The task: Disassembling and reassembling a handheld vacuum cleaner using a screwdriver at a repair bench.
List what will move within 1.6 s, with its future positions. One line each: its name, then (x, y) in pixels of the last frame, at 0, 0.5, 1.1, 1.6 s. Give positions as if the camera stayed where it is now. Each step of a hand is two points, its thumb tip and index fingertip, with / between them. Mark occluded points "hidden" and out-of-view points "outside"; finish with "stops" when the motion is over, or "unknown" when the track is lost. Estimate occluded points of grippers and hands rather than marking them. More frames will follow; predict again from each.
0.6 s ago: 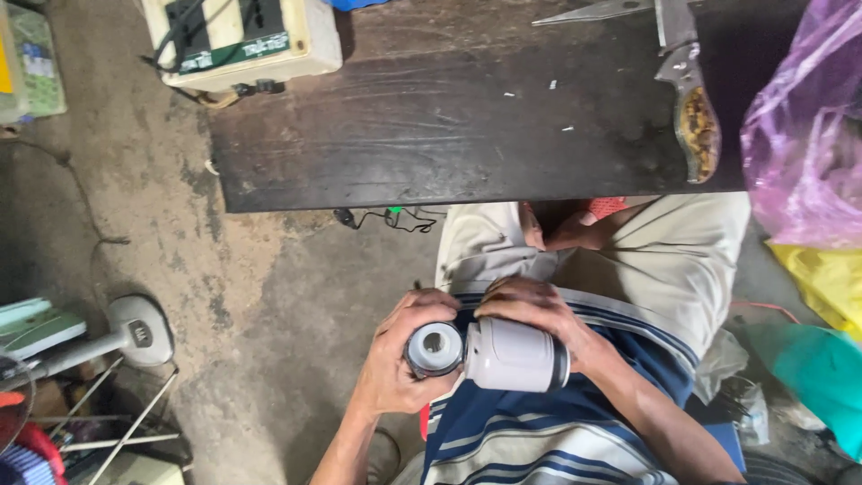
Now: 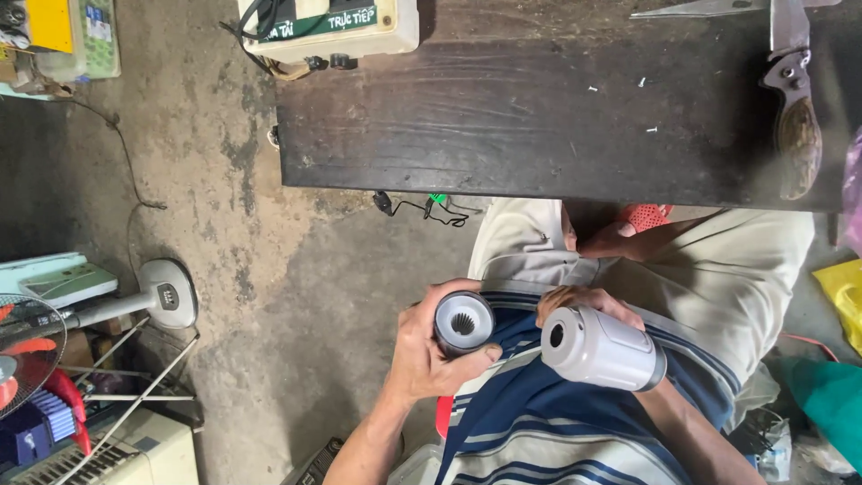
round dust cup with filter: (463, 323) (476, 321) (484, 331) (471, 323)
white handheld vacuum body: (601, 349) (598, 350) (568, 364) (580, 363)
left hand: (500, 350)/(476, 290) (511, 338)/(482, 285) (493, 336)/(491, 299) (512, 355)/(487, 297)
right hand: (627, 349)/(546, 325) (617, 359)/(565, 333) (552, 317)/(552, 329) (568, 307)/(565, 317)

